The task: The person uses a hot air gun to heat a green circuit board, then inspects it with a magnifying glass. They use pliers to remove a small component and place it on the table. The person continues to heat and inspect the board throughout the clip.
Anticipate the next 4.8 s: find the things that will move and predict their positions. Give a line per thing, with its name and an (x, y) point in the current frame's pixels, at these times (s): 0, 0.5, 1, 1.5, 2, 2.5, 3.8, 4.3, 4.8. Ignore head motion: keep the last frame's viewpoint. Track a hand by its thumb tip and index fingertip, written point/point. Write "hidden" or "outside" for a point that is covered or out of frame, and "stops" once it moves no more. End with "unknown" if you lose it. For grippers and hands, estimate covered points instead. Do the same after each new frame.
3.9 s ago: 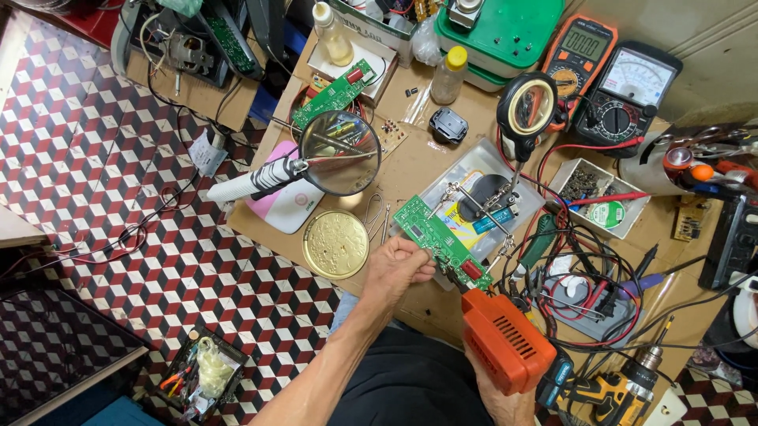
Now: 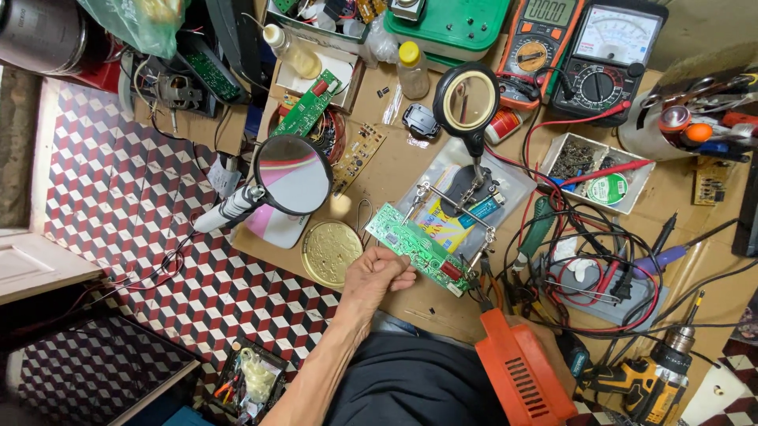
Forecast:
orange soldering gun: hidden hidden (547, 363) (547, 381) (613, 364) (596, 367) (613, 341) (648, 280) (634, 188)

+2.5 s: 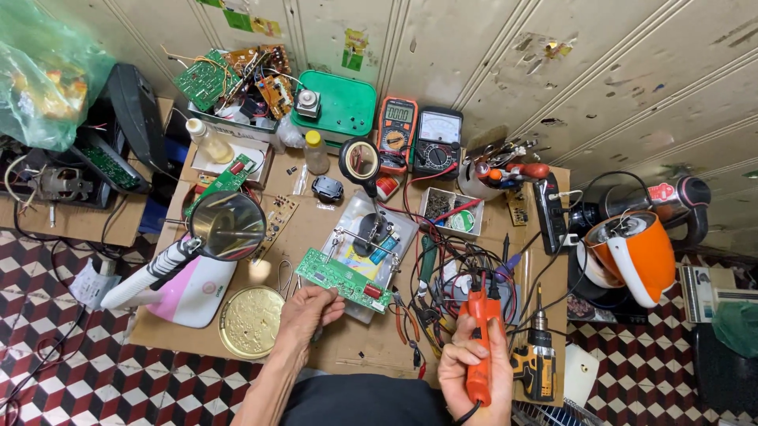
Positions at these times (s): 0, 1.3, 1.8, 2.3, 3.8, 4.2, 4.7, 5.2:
orange soldering gun: (482, 331) (493, 325) (496, 275) (471, 221) (470, 224) (497, 257) (469, 309) (475, 279)
right hand: (497, 322)/(470, 305) (488, 311)/(475, 307) (476, 266)/(467, 266) (446, 224)/(443, 237) (444, 228)/(442, 234) (456, 255)/(461, 252) (467, 318)/(491, 313) (473, 300)/(497, 291)

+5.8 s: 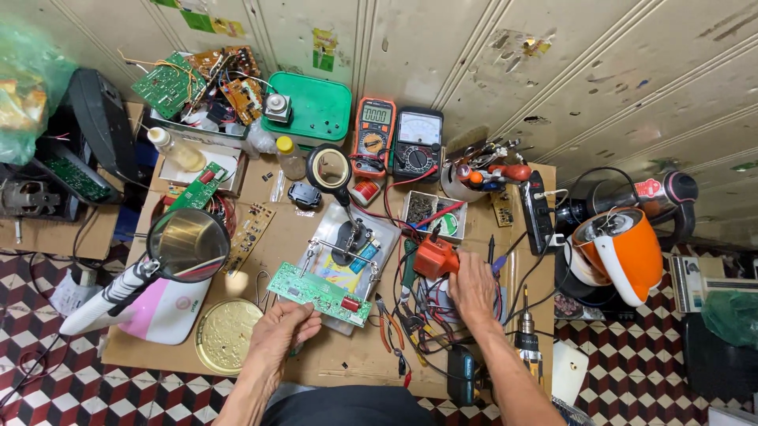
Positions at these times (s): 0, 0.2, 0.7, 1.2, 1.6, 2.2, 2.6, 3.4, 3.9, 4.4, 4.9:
right hand: (456, 275)/(461, 253) (460, 268)/(464, 245) (358, 311)/(365, 289) (311, 312)/(318, 279) (314, 313)/(320, 281) (313, 313)/(319, 286) stops

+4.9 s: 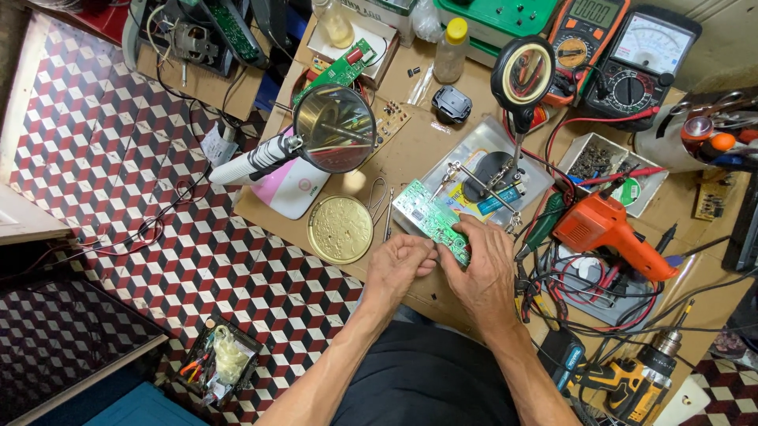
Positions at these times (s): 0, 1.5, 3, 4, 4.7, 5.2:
long green circuit board: (436, 222) (445, 228) (453, 230) stops
left hand: (426, 244)/(428, 246) (435, 251)/(432, 248) (415, 238)/(415, 241) (435, 247)/(435, 244) (433, 252)/(429, 241) (491, 294)/(492, 284)
right hand: (442, 248)/(460, 225) (467, 265)/(490, 238) (525, 289)/(542, 272) (558, 332)/(565, 315) (531, 302)/(527, 288) (516, 297)/(517, 290)

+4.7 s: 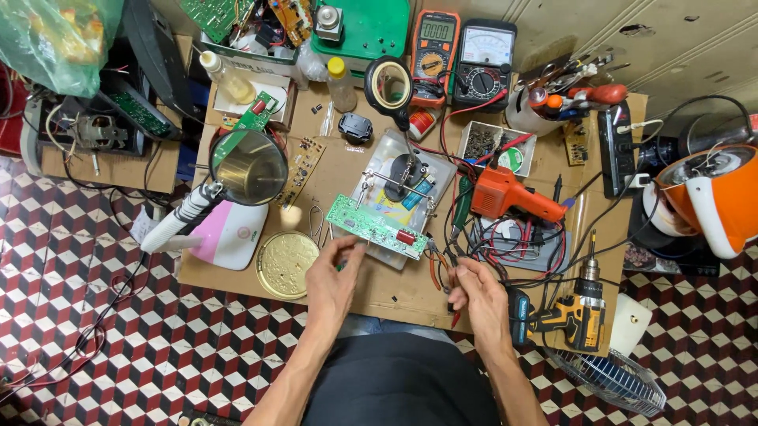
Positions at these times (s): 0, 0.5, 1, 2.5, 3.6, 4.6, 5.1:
helping-hands stand with magnifying glass: (399, 134) (399, 134) (399, 134) (399, 134) (399, 134) (398, 138) (390, 151)
yellow-handled pliers: (457, 263) (457, 263) (457, 263) (457, 263) (468, 281) (435, 291) (435, 291)
left hand: (365, 251)/(360, 245) (429, 275)/(429, 268) (433, 258)/(436, 258) (377, 255)/(366, 241) (366, 254)/(366, 259) (334, 253)/(335, 248) (339, 223)/(344, 217)
right hand: (461, 269)/(457, 261) (448, 269)/(449, 265) (430, 290)/(435, 277) (464, 290)/(465, 279) (466, 286)/(462, 281) (402, 130)/(416, 98) (373, 104)/(369, 105)

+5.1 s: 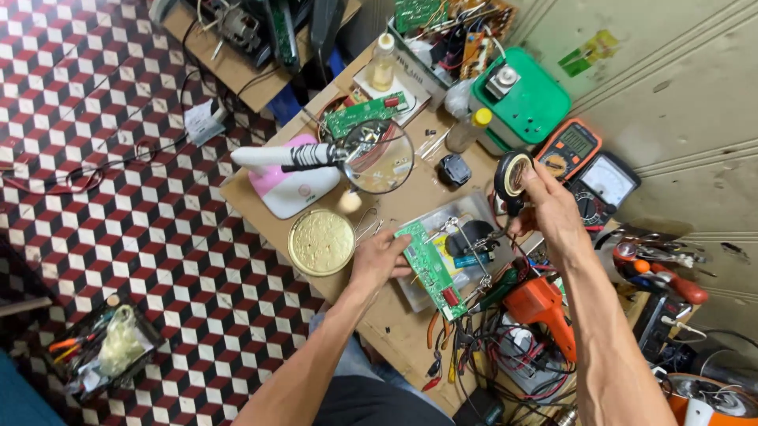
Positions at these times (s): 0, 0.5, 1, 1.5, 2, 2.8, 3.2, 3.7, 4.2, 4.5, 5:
long green circuit board: (431, 269) (428, 266) (427, 264) (420, 266) (417, 268) (413, 262) (419, 247) (450, 227) (462, 220) (466, 221) (470, 223)
helping-hands stand with magnifying glass: (497, 213) (458, 246) (459, 250) (439, 263) (436, 268) (430, 269) (434, 254) (456, 245) (497, 240) (497, 252) (489, 257)
left hand: (406, 237)/(408, 234) (406, 231)/(406, 224) (408, 228)/(409, 224) (400, 232)/(400, 227) (398, 234)/(400, 230) (399, 225)/(403, 218) (418, 210)/(418, 205) (457, 199)/(453, 192) (444, 207)/(452, 214) (448, 218)/(451, 219) (451, 219)/(458, 220)
right hand: (527, 171)/(513, 167) (476, 233)/(469, 218) (485, 240)/(477, 236) (453, 261)/(453, 250) (446, 269)/(447, 256) (437, 272)/(440, 261) (444, 263)/(450, 250) (462, 269)/(473, 247) (497, 266)/(512, 254) (495, 274)/(507, 268) (486, 279)/(498, 272)

